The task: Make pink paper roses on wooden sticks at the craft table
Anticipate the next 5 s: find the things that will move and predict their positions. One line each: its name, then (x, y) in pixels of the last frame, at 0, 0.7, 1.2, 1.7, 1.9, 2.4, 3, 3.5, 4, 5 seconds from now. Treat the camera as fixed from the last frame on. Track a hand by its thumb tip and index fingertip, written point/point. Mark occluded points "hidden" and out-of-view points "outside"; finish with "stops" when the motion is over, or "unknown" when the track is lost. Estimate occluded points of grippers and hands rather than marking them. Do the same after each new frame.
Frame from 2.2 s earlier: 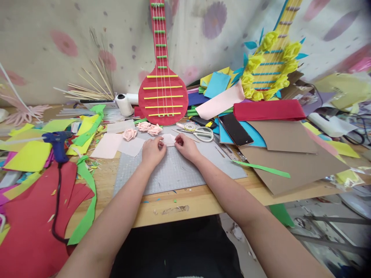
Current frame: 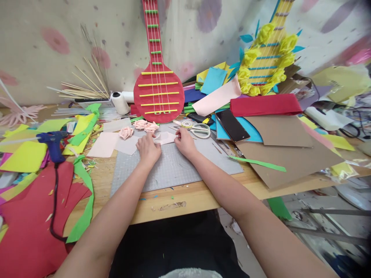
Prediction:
pale pink paper square: (166, 138) (173, 142) (174, 145) (180, 149) (180, 149) (186, 150) (187, 150) (183, 147) (170, 137) (169, 138)
left hand: (158, 144)/(155, 137) (168, 140)/(164, 135) (177, 140)/(176, 130) (180, 138)/(179, 132) (177, 143)/(174, 133) (182, 142)/(177, 133) (181, 146)/(183, 135) (179, 138)/(179, 135) (162, 133)/(160, 131) (166, 138)/(163, 136)
right hand: (179, 138)/(175, 134) (183, 133)/(183, 130) (187, 129)/(188, 126) (184, 133)/(186, 129) (184, 133)/(185, 130) (183, 137)/(185, 129) (186, 144)/(184, 135) (182, 142)/(181, 134) (181, 141)/(175, 136) (175, 138)/(173, 135)

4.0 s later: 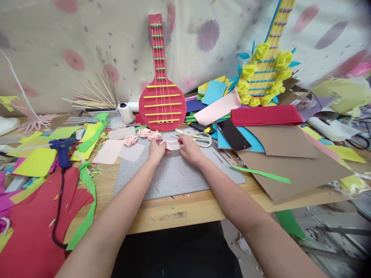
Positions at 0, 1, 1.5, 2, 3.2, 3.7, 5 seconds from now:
left hand: (165, 142)/(163, 139) (168, 146)/(166, 144) (168, 148)/(164, 140) (169, 148)/(170, 148) (165, 149)/(169, 144) (172, 145)/(172, 141) (173, 149)/(169, 148)
right hand: (183, 149)/(177, 144) (177, 147)/(175, 143) (177, 147)/(176, 145) (175, 146)/(175, 146) (184, 146)/(179, 142) (181, 145)/(179, 145) (175, 148)/(174, 149)

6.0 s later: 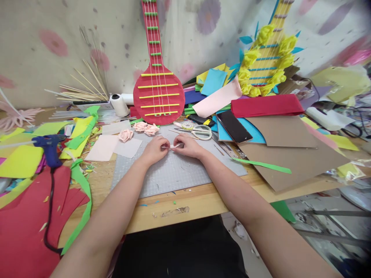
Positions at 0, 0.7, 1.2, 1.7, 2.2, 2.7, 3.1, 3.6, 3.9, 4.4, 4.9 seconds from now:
pale pink paper square: (172, 148) (169, 143) (170, 136) (168, 137) stops
left hand: (166, 149)/(169, 148) (166, 138)/(161, 133) (171, 135)/(170, 136) (164, 134)/(165, 135) (163, 134)/(162, 135) (169, 132)/(171, 135) (163, 131)/(167, 133) stops
right hand: (174, 147)/(175, 146) (172, 144)/(174, 138) (171, 140)/(175, 135) (170, 141)/(174, 136) (169, 143)/(173, 137) (168, 142)/(173, 136) (169, 144)/(174, 141) (172, 143)/(173, 142) (172, 140)/(170, 138) (168, 141)/(170, 144) (168, 143)/(170, 144)

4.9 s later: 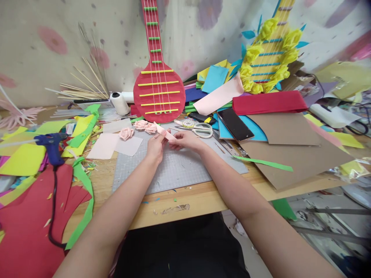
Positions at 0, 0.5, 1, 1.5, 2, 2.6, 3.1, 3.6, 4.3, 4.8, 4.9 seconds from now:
pale pink paper square: (129, 145) (129, 145) (129, 145) (129, 145) (129, 145) (134, 145) (134, 150) (159, 149) (161, 146) stops
left hand: (165, 131)/(168, 131) (173, 132)/(172, 133) (160, 128)/(164, 129) (156, 127)/(159, 128) (161, 134)/(157, 130) (138, 145)/(131, 140) (154, 147)/(155, 139) (161, 147)/(165, 141) (164, 157)/(162, 145) (151, 148)/(154, 138) (151, 148)/(153, 137)
right hand: (169, 141)/(170, 142) (167, 140)/(168, 145) (169, 140)/(170, 143) (170, 141)/(171, 144) (177, 138)/(178, 140) (180, 131)/(182, 128) (177, 136)/(176, 130) (178, 136)/(176, 130) (171, 149)/(166, 142) (171, 154)/(166, 139) (172, 147)/(169, 135)

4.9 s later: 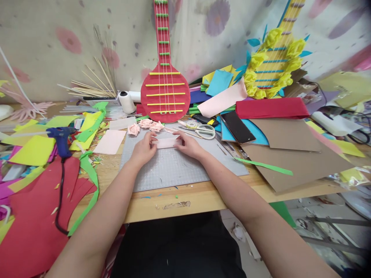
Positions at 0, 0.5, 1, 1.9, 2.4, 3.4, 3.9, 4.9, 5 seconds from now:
left hand: (155, 146)/(157, 135) (156, 142)/(148, 129) (155, 143)/(151, 129) (163, 144)/(159, 142) (164, 145)/(159, 142) (160, 140)/(159, 135) (157, 133)/(162, 137) (162, 139)/(162, 129) (160, 141)/(160, 130)
right hand: (176, 146)/(173, 134) (176, 138)/(175, 129) (176, 137)/(173, 131) (167, 139)/(174, 135) (183, 140)/(179, 136) (170, 142)/(166, 140) (174, 136)/(169, 137) (173, 144)/(169, 145) (173, 145)/(169, 146)

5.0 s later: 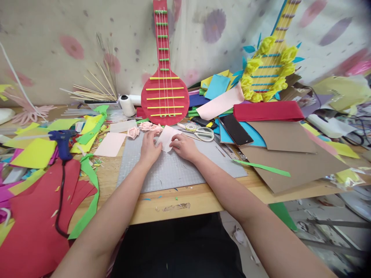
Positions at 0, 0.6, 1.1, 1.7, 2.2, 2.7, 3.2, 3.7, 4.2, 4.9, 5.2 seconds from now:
left hand: (160, 143)/(160, 132) (164, 150)/(164, 150) (166, 146)/(163, 148) (166, 148)/(164, 148) (168, 147)/(167, 146) (166, 148)/(167, 147) (158, 150)/(164, 140) (167, 154)/(170, 147) (169, 149)/(170, 150) (172, 148)/(171, 148) (176, 145)/(174, 145)
right hand: (173, 147)/(169, 148) (170, 146)/(172, 146) (170, 145)/(173, 146) (171, 145)/(174, 146) (174, 146)/(173, 142) (172, 147)/(173, 141) (180, 143)/(176, 140) (178, 144)/(178, 139) (177, 149)/(174, 146) (183, 145)/(177, 138) (182, 147)/(176, 140)

